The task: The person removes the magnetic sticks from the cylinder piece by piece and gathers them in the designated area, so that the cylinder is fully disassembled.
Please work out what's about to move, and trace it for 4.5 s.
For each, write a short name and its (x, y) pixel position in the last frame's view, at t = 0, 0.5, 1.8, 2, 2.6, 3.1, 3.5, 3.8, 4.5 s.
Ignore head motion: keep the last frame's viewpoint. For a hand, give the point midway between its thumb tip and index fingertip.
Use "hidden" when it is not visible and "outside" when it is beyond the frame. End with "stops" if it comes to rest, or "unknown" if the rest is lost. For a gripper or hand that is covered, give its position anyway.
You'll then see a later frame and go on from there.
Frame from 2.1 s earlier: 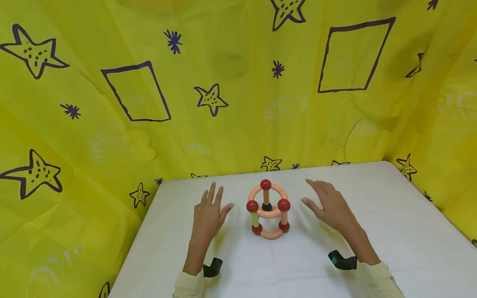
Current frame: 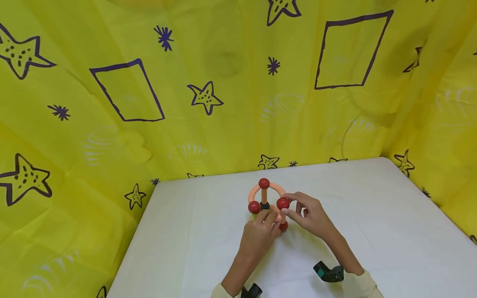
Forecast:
curved peach magnetic stick: (275, 215) (275, 217) (260, 220) (259, 220) (260, 220) (259, 221) (261, 221) (267, 221) (277, 219)
red magnetic ball: (254, 207) (253, 207) (252, 207) (253, 206) (253, 206) (253, 207) (254, 209) (259, 212) (268, 212)
straight lime green magnetic stick: (253, 217) (255, 217) hidden hidden hidden hidden (255, 225) (260, 227) (268, 227)
left hand: (282, 222) (280, 221) (263, 208) (260, 206) (260, 208) (259, 208) (261, 210) (266, 214) (274, 215)
right hand: (287, 206) (286, 207) (286, 204) (286, 204) (286, 214) (281, 226) (282, 224) (282, 220) (279, 214)

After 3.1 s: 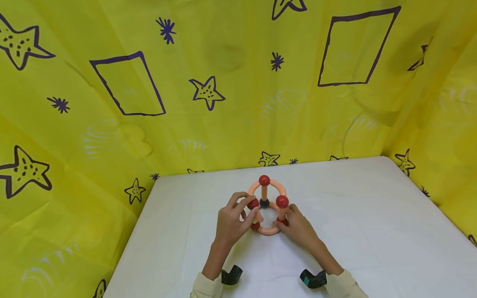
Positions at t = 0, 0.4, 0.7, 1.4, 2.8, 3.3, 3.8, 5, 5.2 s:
curved peach magnetic stick: (259, 218) (261, 218) (267, 218) (278, 217) (280, 215) (286, 215) (286, 215) (289, 215) (292, 214)
red magnetic ball: (253, 204) (254, 206) (260, 209) (269, 209) stops
straight lime green magnetic stick: hidden (255, 222) (260, 224) (268, 224) stops
left hand: (260, 205) (262, 208) (267, 211) (274, 213) stops
right hand: (281, 223) (282, 221) (282, 217) (279, 211) (280, 217) (282, 213) (280, 213) (284, 209) (288, 208)

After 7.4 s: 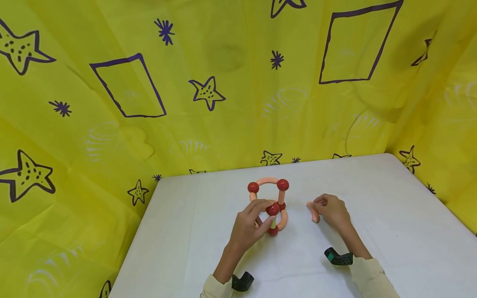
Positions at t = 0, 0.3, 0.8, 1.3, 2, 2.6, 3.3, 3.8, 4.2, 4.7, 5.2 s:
red magnetic ball: (273, 209) (272, 208) (273, 208) (273, 208) (273, 207) (278, 204) stops
straight lime green magnetic stick: (273, 223) (273, 223) (273, 223) (273, 222) (273, 220) (278, 217) stops
left hand: (278, 213) (278, 213) (277, 212) (276, 212) (268, 209) (271, 213) (276, 214) stops
right hand: (318, 205) (316, 199) (292, 208) (286, 208) (284, 206) (278, 203) (275, 201) (287, 193) (281, 206) stops

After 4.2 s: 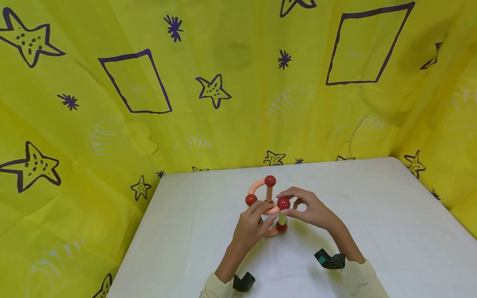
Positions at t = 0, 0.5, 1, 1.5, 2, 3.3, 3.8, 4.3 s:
left hand: (280, 214) (280, 214) (280, 214) (278, 215) (277, 215) (275, 221) (272, 221) (278, 220)

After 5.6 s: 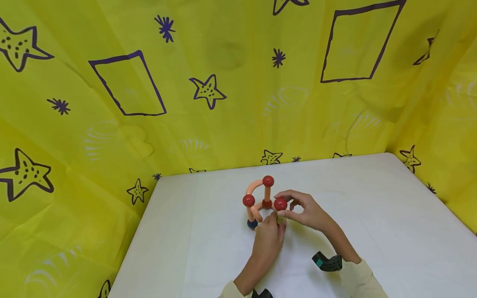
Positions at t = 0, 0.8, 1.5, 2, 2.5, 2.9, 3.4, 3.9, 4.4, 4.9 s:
red magnetic ball: (280, 204) (280, 204) (283, 198) (287, 193) (291, 185) (287, 176) (283, 171) stops
right hand: (281, 207) (281, 207) (283, 202) (288, 195) (292, 185) (289, 176) (285, 173) (286, 170) (286, 169) (297, 159)

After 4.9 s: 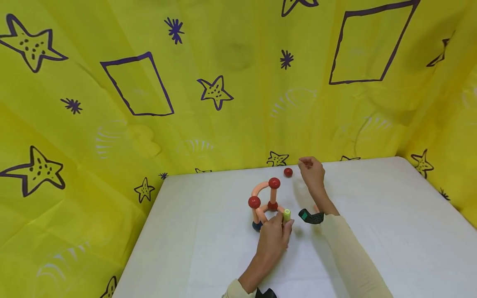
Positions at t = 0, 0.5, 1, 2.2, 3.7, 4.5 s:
straight lime green magnetic stick: (287, 215) (287, 215) (287, 214) (290, 217) (295, 204) (347, 197)
right hand: (303, 161) (293, 184) (284, 214) (291, 226) (296, 207) (349, 195)

